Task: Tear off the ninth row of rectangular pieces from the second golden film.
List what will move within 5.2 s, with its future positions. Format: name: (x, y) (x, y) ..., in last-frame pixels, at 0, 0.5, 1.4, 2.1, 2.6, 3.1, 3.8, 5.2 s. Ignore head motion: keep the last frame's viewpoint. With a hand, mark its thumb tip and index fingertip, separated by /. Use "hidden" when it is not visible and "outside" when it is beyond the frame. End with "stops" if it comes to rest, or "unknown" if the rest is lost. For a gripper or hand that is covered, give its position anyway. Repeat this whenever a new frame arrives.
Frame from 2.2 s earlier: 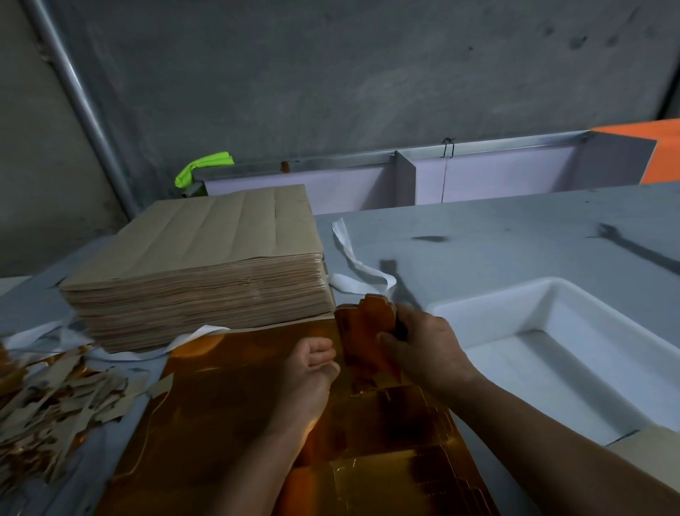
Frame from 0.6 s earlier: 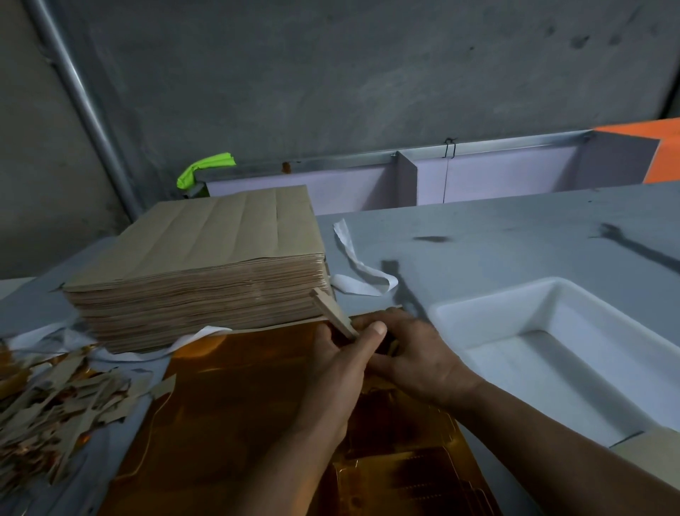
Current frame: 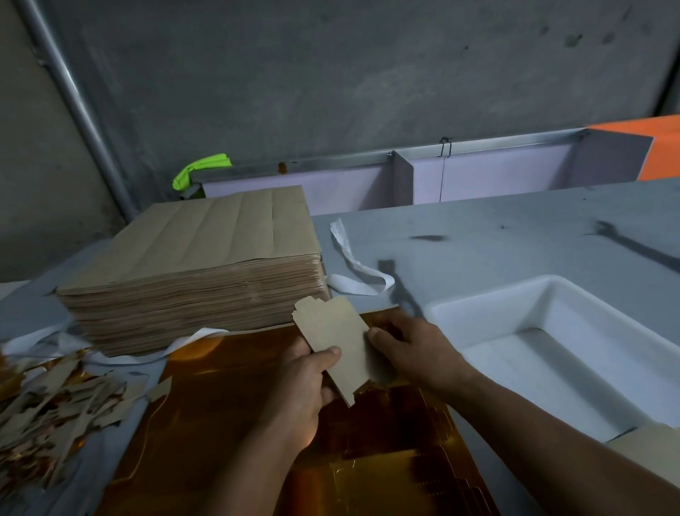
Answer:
stack of gold and tan die-cut cards: (344, 346) (349, 353) (360, 356) (341, 360) (349, 381) (357, 369) (357, 375) (358, 344)
left hand: (339, 350)/(337, 325) (342, 359)/(342, 337) (363, 329)/(353, 338) (352, 333)/(370, 333) (354, 346)/(394, 343) (351, 376)/(361, 363) (357, 376)/(376, 372) (333, 333)/(348, 329)
right hand: (367, 325)/(365, 319) (365, 331)/(370, 340) (359, 331)/(356, 335) (352, 341)/(343, 344) (366, 329)/(364, 335) (377, 322)/(377, 322) (384, 300)/(356, 308) (377, 331)/(371, 337)

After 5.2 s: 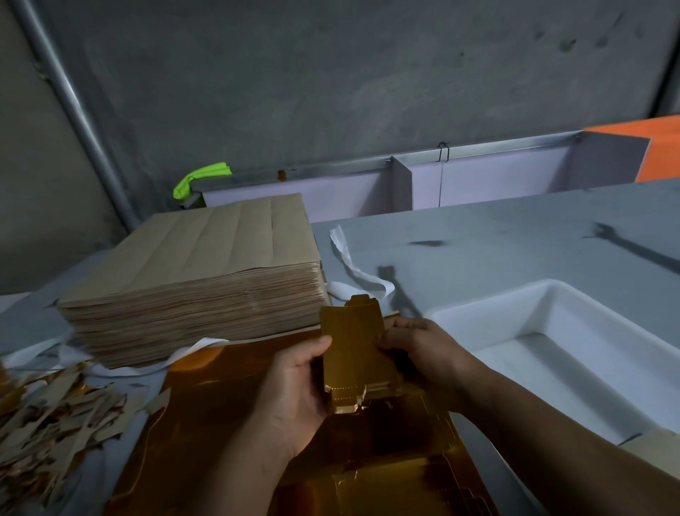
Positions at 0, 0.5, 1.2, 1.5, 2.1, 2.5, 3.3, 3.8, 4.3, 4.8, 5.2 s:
stack of gold and tan die-cut cards: (358, 353) (368, 339) (368, 342) (368, 343) (363, 345) (354, 331) (337, 346) (347, 357) (347, 357) (352, 363) (357, 363)
left hand: (333, 343)/(348, 338) (347, 386)/(334, 303) (344, 382)/(348, 343) (343, 381)/(346, 347) (342, 360)/(345, 343) (309, 324)/(329, 360) (332, 364)/(333, 335) (344, 381)/(341, 345) (337, 373)/(327, 329) (341, 377)/(336, 331) (331, 372)/(329, 340)
right hand: (377, 339)/(371, 346) (385, 328)/(373, 329) (382, 331)/(372, 331) (382, 330)/(372, 330) (382, 330)/(374, 332) (377, 319)/(362, 310) (386, 328)/(372, 306) (370, 332)/(374, 339) (373, 330)/(376, 326) (373, 318)/(370, 331) (380, 316)/(381, 334)

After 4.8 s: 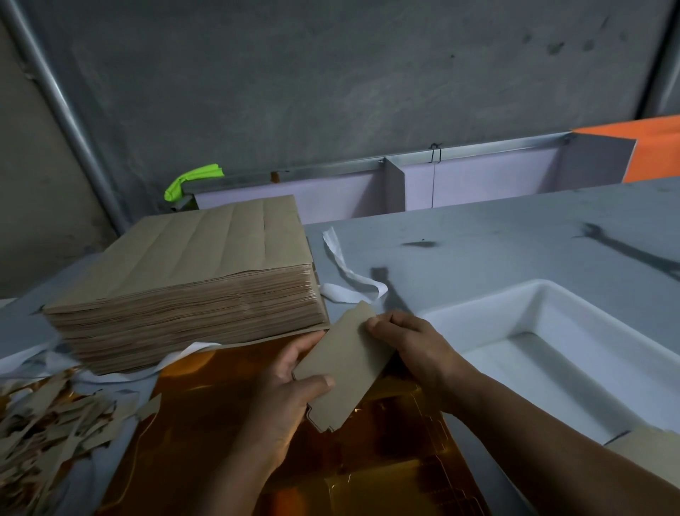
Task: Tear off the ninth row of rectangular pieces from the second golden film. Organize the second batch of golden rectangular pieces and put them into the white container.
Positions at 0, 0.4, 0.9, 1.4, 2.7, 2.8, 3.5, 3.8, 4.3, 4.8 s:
stack of gold and tan die-cut cards: (344, 366) (349, 365) (357, 345) (359, 346) (350, 363) (348, 365) (349, 371) (351, 374) (337, 344) (345, 288)
left hand: (334, 379)/(328, 333) (324, 375)/(321, 343) (307, 372)/(317, 361) (329, 396)/(320, 357) (327, 358)/(336, 349) (328, 358)/(336, 350) (339, 368)/(345, 357) (338, 370)/(345, 361) (317, 340)/(324, 333) (329, 292)/(331, 271)
right hand: (365, 320)/(363, 333) (372, 318)/(373, 336) (385, 307)/(385, 324) (389, 305)/(389, 319) (375, 315)/(371, 324) (374, 316)/(370, 325) (371, 321)/(371, 331) (372, 325)/(382, 340) (362, 340)/(381, 300) (342, 396)/(338, 390)

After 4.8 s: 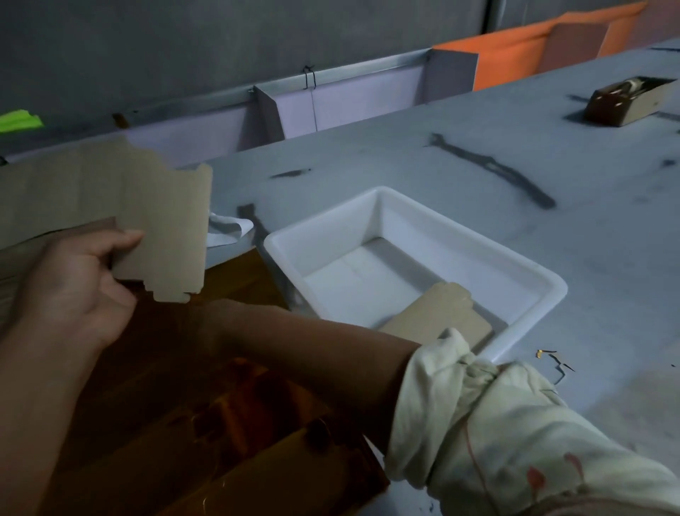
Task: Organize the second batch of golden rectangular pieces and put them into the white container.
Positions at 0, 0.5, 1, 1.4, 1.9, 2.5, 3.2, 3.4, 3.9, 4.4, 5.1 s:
stack of gold and tan die-cut cards: (161, 226) (171, 238) (208, 230) (230, 237) (222, 244) (203, 251) (220, 269) (276, 275) (306, 274) (307, 268) (268, 218)
white plastic container: (409, 285) (409, 285) (409, 285) (409, 285) (380, 289) (373, 283) stops
left hand: (136, 232)/(141, 210) (147, 244)/(155, 231) (183, 233)/(194, 220) (206, 240)/(215, 227) (199, 246)/(210, 235) (178, 256)/(191, 245) (202, 272)/(212, 264) (253, 277)/(269, 268) (287, 274)/(293, 266) (292, 266)/(291, 260) (263, 231)/(260, 224)
right hand: (187, 336)/(191, 332) (208, 287)/(216, 288) (223, 339)/(226, 311) (260, 295)/(268, 263) (253, 298)/(255, 289) (238, 292)/(244, 262) (322, 240)/(330, 243) (360, 258)/(379, 262) (360, 265)/(379, 277) (356, 263)/(375, 271) (304, 193)/(297, 224)

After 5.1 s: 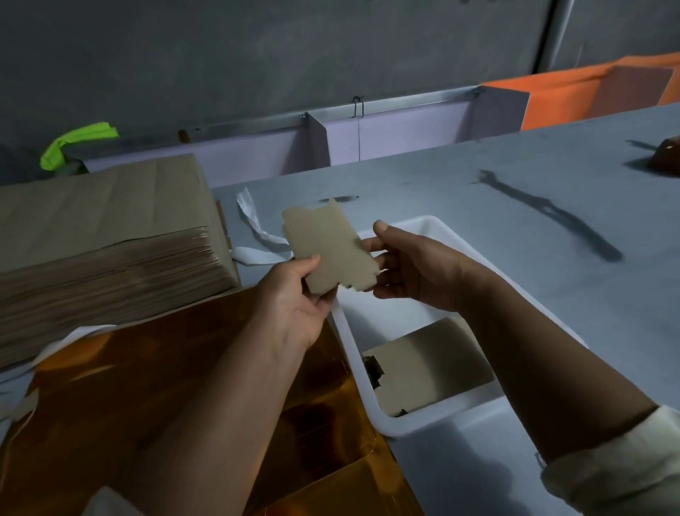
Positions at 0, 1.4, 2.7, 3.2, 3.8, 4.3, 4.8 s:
stack of gold and tan die-cut cards: (330, 248) (364, 271) (433, 333) (429, 357) (428, 364) stops
left hand: (325, 260)/(322, 253) (318, 256)/(322, 251) (372, 311)/(382, 306) (376, 328)/(387, 325) (368, 334)/(383, 333) (361, 349)/(379, 345) (361, 344)/(372, 344)
right hand: (371, 229)/(357, 256) (398, 255)/(387, 251) (449, 293)/(447, 292) (449, 316)/(451, 317) (445, 326)/(442, 325) (438, 326)/(431, 323) (442, 328)/(437, 323)

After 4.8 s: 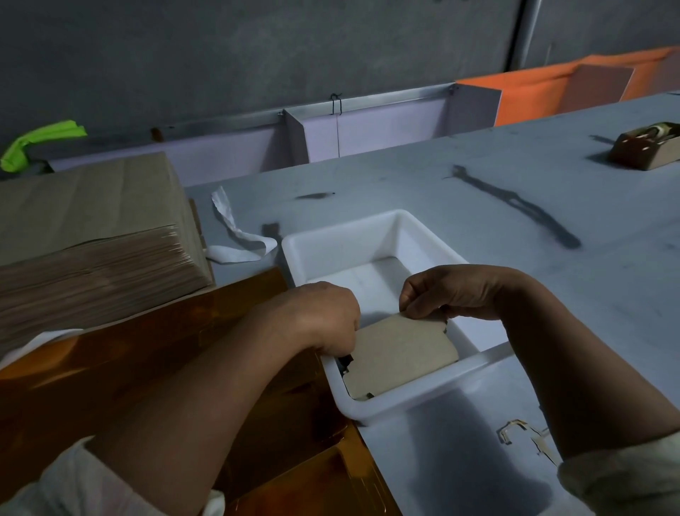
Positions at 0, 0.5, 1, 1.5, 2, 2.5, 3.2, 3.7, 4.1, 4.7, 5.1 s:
left hand: (331, 336)/(342, 336) (403, 365)/(402, 311) (401, 365)/(400, 311) (406, 352)/(398, 312) (431, 318)/(398, 308) (433, 320)/(401, 310) (439, 320)/(406, 331) (434, 345)/(407, 334) (414, 346)/(401, 346) (390, 357)/(386, 355) (371, 325)/(366, 300)
right hand: (410, 317)/(404, 312) (410, 317)/(404, 316) (395, 303)/(398, 317) (399, 277)/(400, 312) (397, 250)/(380, 284) (390, 260)/(377, 294) (393, 249)/(377, 279) (385, 258)/(372, 289) (384, 274)/(382, 317) (374, 298)/(384, 327) (377, 291)/(385, 324)

